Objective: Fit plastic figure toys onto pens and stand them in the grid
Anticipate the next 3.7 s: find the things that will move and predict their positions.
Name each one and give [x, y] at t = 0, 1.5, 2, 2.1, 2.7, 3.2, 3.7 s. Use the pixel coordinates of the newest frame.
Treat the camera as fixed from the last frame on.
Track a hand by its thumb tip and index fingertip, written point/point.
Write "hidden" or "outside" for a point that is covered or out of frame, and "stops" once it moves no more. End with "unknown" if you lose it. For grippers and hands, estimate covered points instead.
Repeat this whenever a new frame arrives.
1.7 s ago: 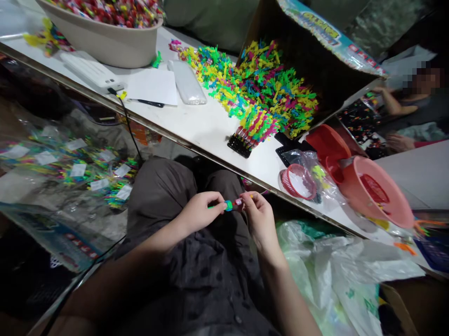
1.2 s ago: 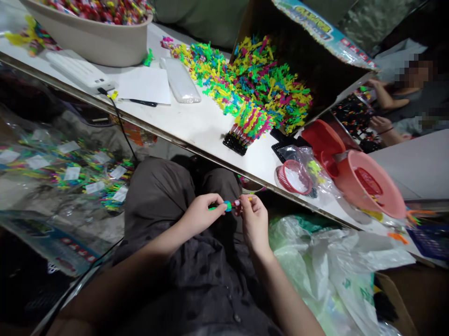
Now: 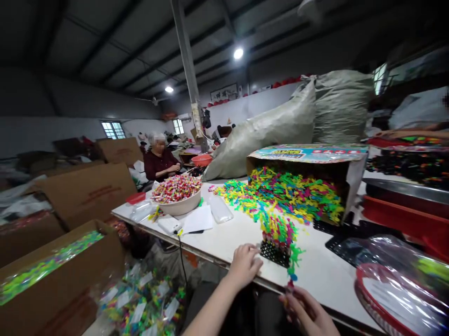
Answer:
black perforated grid holding figure-topped pens: [275, 252] [285, 258] [286, 258] [285, 257] [267, 247] stops
left hand: [262, 264]/[265, 254] [266, 246]/[274, 249] [265, 249]/[275, 251] [264, 249]/[274, 250] [251, 234]/[250, 228] [265, 240]/[264, 242] [266, 241]/[266, 242]
right hand: [290, 295]/[285, 287] [288, 252]/[292, 257] unknown

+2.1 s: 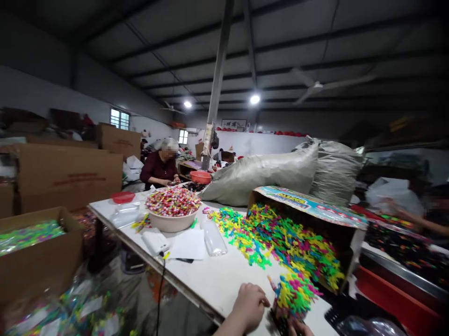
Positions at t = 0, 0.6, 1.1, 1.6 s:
black perforated grid holding figure-topped pens: [282, 320] [262, 301] stops
left hand: [262, 304]/[273, 309] [249, 280]/[249, 273] [264, 292]/[262, 294] [264, 293]/[264, 294]

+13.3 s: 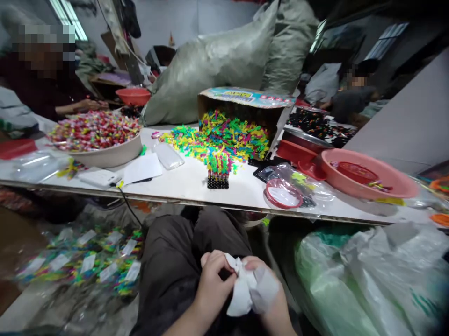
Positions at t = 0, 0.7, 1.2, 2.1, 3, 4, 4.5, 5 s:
black perforated grid holding figure-topped pens: [218, 182] [218, 182] [218, 182] [232, 187] [231, 186] [211, 188] stops
white tissue: [246, 286] [257, 230] hidden hidden hidden hidden hidden hidden
green figure toy with yellow base: hidden hidden hidden hidden hidden [233, 168] [197, 238] [182, 264]
left hand: [233, 269]/[229, 277] [184, 258]/[190, 249] [145, 249]/[160, 241] [125, 260]/[146, 247] [122, 260]/[144, 249] unknown
right hand: [244, 278]/[243, 274] [258, 223]/[256, 230] [243, 213]/[243, 214] [241, 192]/[239, 191] [233, 186]/[234, 184] [232, 178]/[233, 171] [208, 241]/[205, 223] [226, 170]/[227, 172]

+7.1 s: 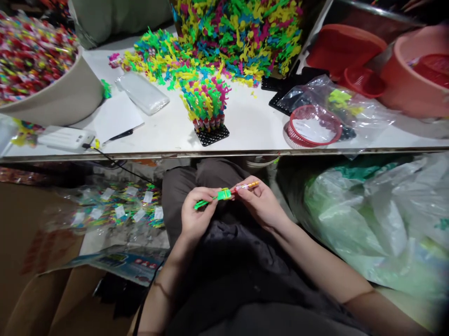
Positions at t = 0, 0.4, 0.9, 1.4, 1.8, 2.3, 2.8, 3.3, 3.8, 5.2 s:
black perforated grid holding figure-topped pens: [212, 133] [212, 133] [212, 133] [223, 131] [216, 138] [219, 137] [215, 134] [206, 131] stops
green figure toy with yellow base: [215, 198] [212, 195] [237, 163] [261, 115] [238, 114] hidden hidden hidden hidden hidden
red patterned pen with orange tip: [245, 188] [239, 187] [249, 177] [245, 139] [224, 130] hidden hidden hidden hidden hidden
left hand: [217, 200]/[212, 202] [213, 201]/[209, 203] [215, 169]/[212, 153] [218, 154]/[224, 142] [217, 154]/[223, 144] [218, 153]/[221, 145] [217, 153]/[222, 145] [197, 129]/[196, 126] [196, 127]/[197, 132] [196, 127]/[196, 130]
right hand: [239, 191]/[240, 189] [234, 191]/[236, 191] [242, 179]/[240, 179] [244, 140]/[244, 136] [225, 125]/[229, 126] [220, 129]/[224, 128] [218, 131]/[220, 129] [205, 134]/[196, 127] [196, 116]/[201, 120] [198, 122]/[201, 121]

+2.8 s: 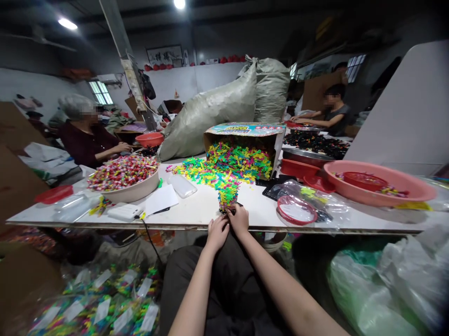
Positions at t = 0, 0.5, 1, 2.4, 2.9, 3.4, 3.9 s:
black perforated grid holding figure-topped pens: [227, 212] [220, 209] [217, 208] [218, 209] [221, 209] [223, 209] [218, 210]
left hand: [228, 225]/[231, 220] [215, 207]/[214, 205] [214, 206]/[214, 210] [215, 206]/[213, 209] [215, 207]/[214, 208] [218, 206]/[216, 208] [216, 209]/[204, 205]
right hand: [229, 209]/[230, 208] [220, 211]/[215, 206] [216, 200]/[218, 202] [217, 203]/[218, 203] [242, 210]/[241, 205] [238, 200]/[242, 189] [232, 203]/[234, 184]

